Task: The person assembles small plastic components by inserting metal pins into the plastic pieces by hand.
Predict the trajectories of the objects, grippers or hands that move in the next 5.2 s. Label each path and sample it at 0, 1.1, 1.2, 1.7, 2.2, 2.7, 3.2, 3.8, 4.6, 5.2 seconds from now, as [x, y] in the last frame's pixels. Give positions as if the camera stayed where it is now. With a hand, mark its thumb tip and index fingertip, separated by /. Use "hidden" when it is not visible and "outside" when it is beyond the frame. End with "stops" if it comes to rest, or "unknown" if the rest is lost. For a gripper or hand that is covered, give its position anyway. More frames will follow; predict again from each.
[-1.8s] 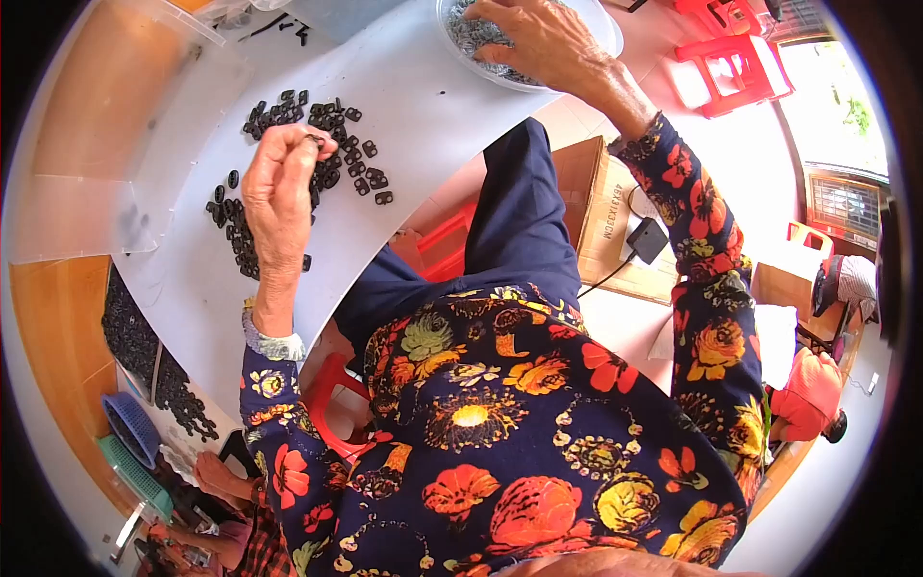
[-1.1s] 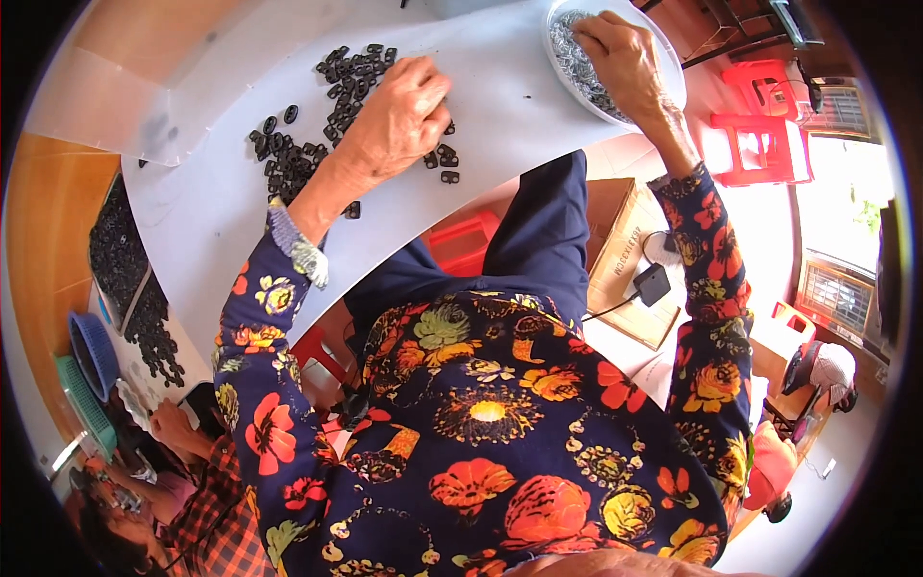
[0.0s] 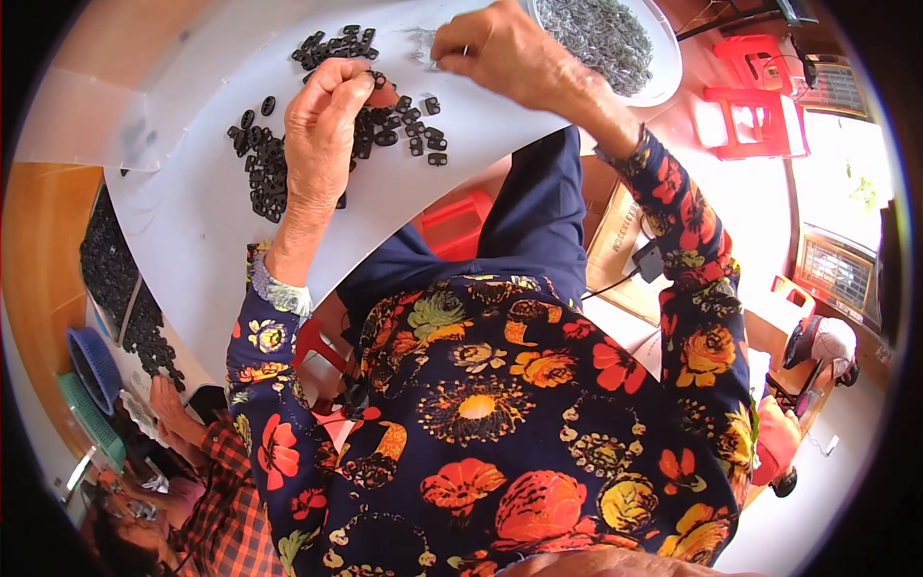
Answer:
small black plastic insert: [378, 79] [411, 90] [418, 95] [428, 99] [432, 86] [431, 89] [436, 80] [435, 73] [429, 80] [421, 81]
black oval plastic shell: hidden hidden hidden hidden hidden hidden hidden [333, 38] [409, 54] [407, 57]
thin metal pin: hidden [442, 74] [428, 60] [426, 68] [429, 78] hidden hidden hidden hidden hidden
left hand: [366, 78]/[378, 78] [400, 87]/[409, 92] [408, 93]/[413, 99] [417, 96]/[420, 101] [428, 93]/[429, 88] [427, 96]/[432, 87] [434, 89]/[439, 88] [315, 59]/[334, 36] [389, 54]/[402, 61] [400, 53]/[401, 70]
right hand: [446, 58]/[443, 53] [456, 83]/[448, 71] [447, 75]/[434, 58] [444, 84]/[429, 61] [444, 79]/[434, 77] [442, 62]/[437, 68] [441, 67]/[443, 77] [437, 78]/[437, 78] [439, 76]/[422, 65] [435, 79]/[426, 51]

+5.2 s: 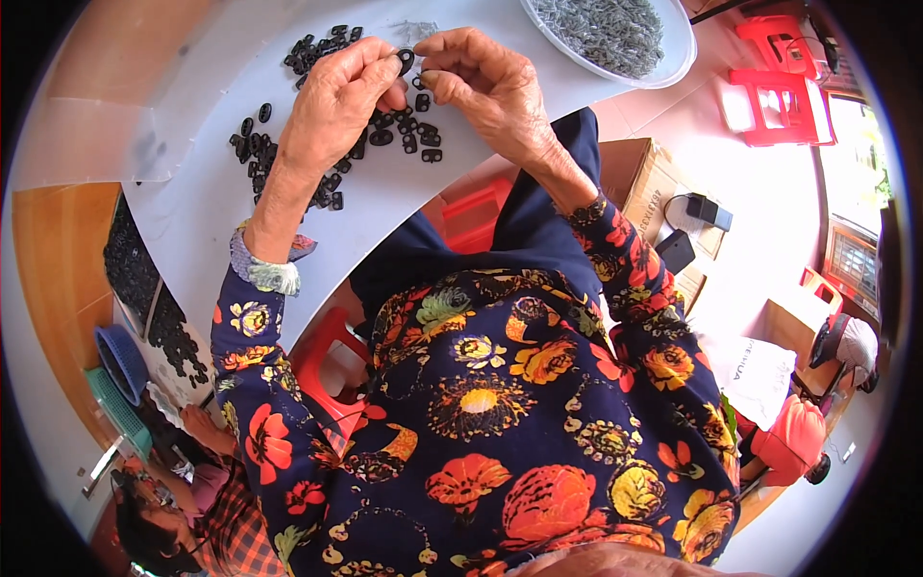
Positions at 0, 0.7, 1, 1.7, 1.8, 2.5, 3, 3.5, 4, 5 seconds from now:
black oval plastic shell: [404, 61] [419, 60] [423, 59] [425, 80] [427, 82] [429, 91] [428, 83] hidden hidden hidden
left hand: [396, 58]/[401, 73] [416, 62]/[415, 79] [414, 58]/[415, 74] [408, 67]/[409, 77] [418, 74]/[415, 83] [420, 80]/[412, 90] [417, 76]/[407, 90] unknown
right hand: [432, 80]/[422, 53] [439, 70]/[426, 41] [440, 73]/[426, 47] [422, 104]/[425, 73] [425, 108]/[429, 78] [426, 111]/[441, 89] [422, 104]/[439, 84] [416, 110]/[412, 77] [437, 101]/[431, 78] [378, 56]/[371, 48]

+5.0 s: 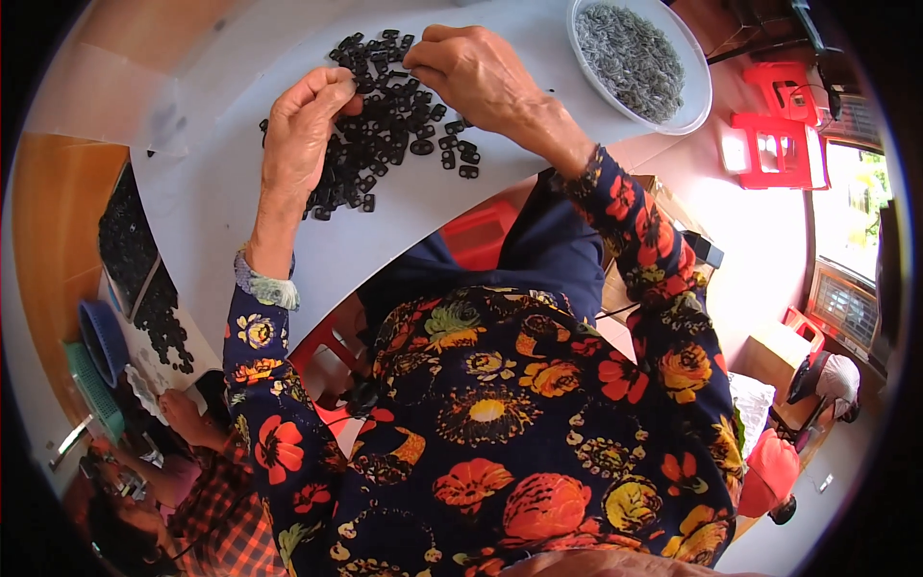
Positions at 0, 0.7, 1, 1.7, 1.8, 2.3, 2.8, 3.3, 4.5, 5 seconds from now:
small black plastic insert: hidden hidden hidden hidden hidden hidden [399, 65] [465, 81] [477, 88] [483, 84]
thin metal pin: hidden hidden [471, 95] [464, 95] [469, 84] [467, 91] [458, 102] [477, 79] [479, 72] [484, 64]
left hand: [345, 83]/[352, 82] [339, 93]/[337, 82] [341, 68]/[344, 54] [385, 50]/[382, 50] [371, 45]/[373, 41] [373, 67]/[386, 50] [384, 67]/[392, 60] [459, 82]/[472, 86] [472, 91]/[469, 106] [478, 89]/[481, 97]
right hand: [420, 69]/[414, 60] [435, 74]/[437, 65] [485, 106]/[477, 90] [477, 103]/[470, 93] [477, 93]/[472, 82] [477, 98]/[472, 88] [468, 111]/[464, 97] [491, 87]/[483, 72] [492, 77]/[484, 64] [495, 68]/[493, 54]

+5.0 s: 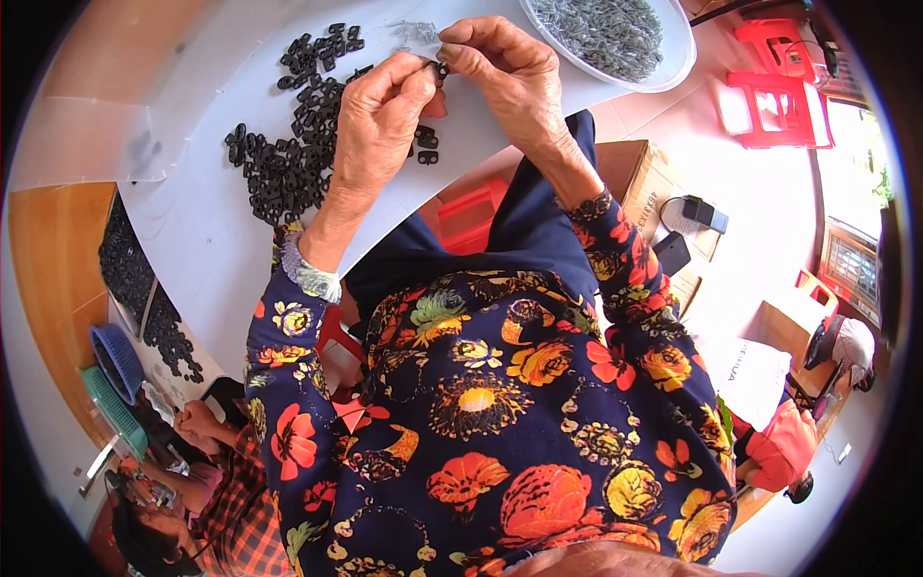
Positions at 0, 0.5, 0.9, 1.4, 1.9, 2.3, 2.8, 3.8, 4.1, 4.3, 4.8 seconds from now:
small black plastic insert: [440, 69] [439, 68] [426, 71] [431, 74] [420, 76] [403, 81] [419, 63] [425, 70] [419, 69] [418, 71] [434, 53]
black oval plastic shell: hidden hidden hidden hidden hidden hidden hidden [290, 81] [298, 66] [370, 49] [403, 51]
thin metal pin: [438, 49] [435, 50] [424, 62] hidden hidden hidden hidden hidden hidden hidden hidden
left hand: [434, 76]/[441, 83] [434, 73]/[446, 77] [426, 77]/[430, 83] [431, 79]/[434, 86] [414, 83]/[420, 91] [408, 85]/[411, 92] [413, 73]/[423, 78] [293, 86]/[286, 77] [299, 74]/[294, 70] [355, 51]/[362, 42] [393, 56]/[409, 54]
right hand: [450, 51]/[447, 38] [448, 52]/[439, 45] [431, 54]/[432, 56] [432, 55]/[435, 66] [426, 56]/[425, 62] [409, 64]/[413, 72] [424, 57]/[426, 63] [431, 65]/[426, 63] [427, 64]/[419, 65] [426, 66]/[417, 68] [445, 43]/[429, 47]

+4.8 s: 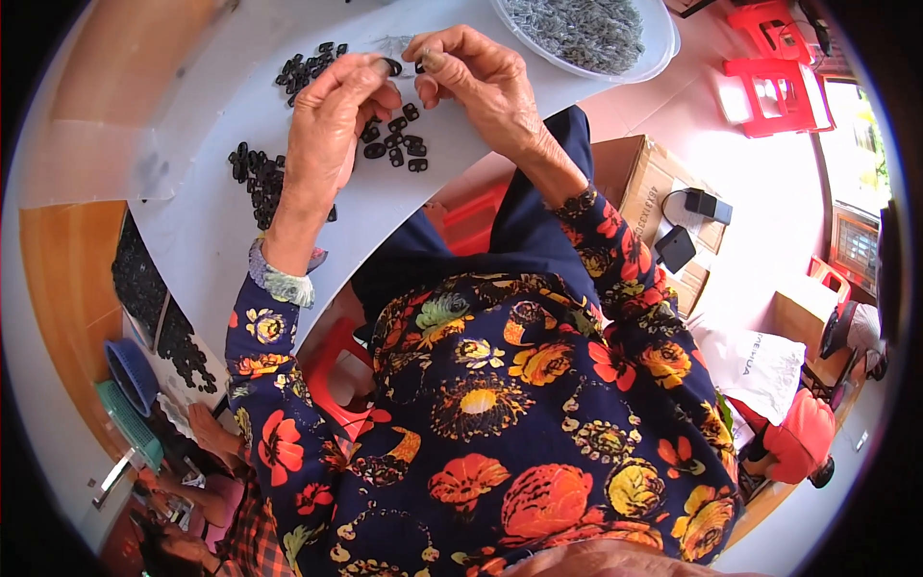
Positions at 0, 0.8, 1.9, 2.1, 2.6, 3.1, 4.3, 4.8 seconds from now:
small black plastic insert: [420, 66] [409, 72] [406, 89] [407, 87] [407, 94] [407, 95] [405, 95] [408, 86]
left hand: [381, 73]/[398, 69] [377, 68]/[398, 85] [376, 73]/[368, 88] [381, 74]/[373, 89] [384, 86]/[380, 103] [378, 67]/[386, 82] [384, 79]/[376, 98] [391, 73]/[401, 76]
right hand: [429, 57]/[415, 61] [420, 71]/[410, 59] [420, 84]/[409, 54] stops

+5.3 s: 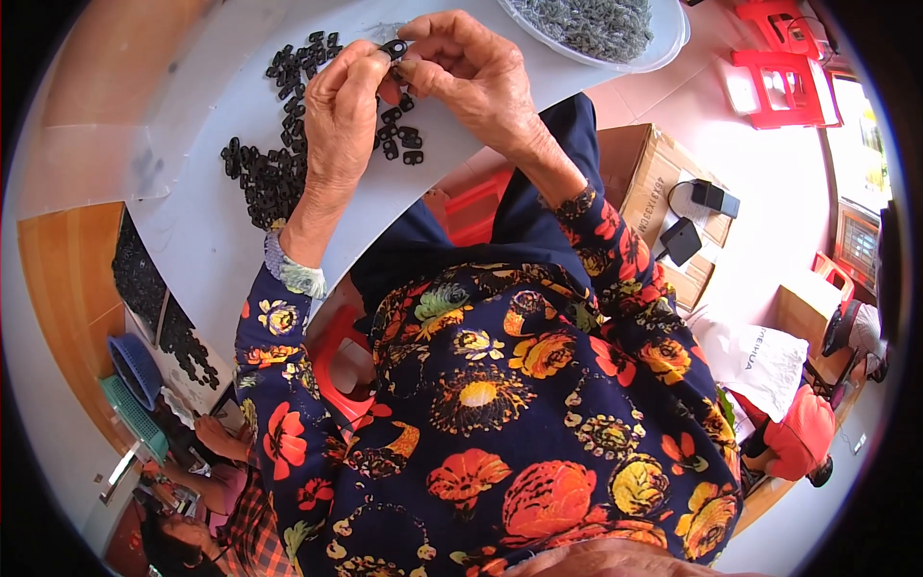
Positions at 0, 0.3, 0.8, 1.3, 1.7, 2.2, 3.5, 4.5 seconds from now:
right hand: [412, 68]/[406, 37] [411, 74]/[402, 40] [417, 65]/[409, 38] [419, 57]/[408, 38] [412, 65]/[401, 59] [413, 56]/[408, 49] [410, 67]/[411, 66] [416, 64]/[416, 62]

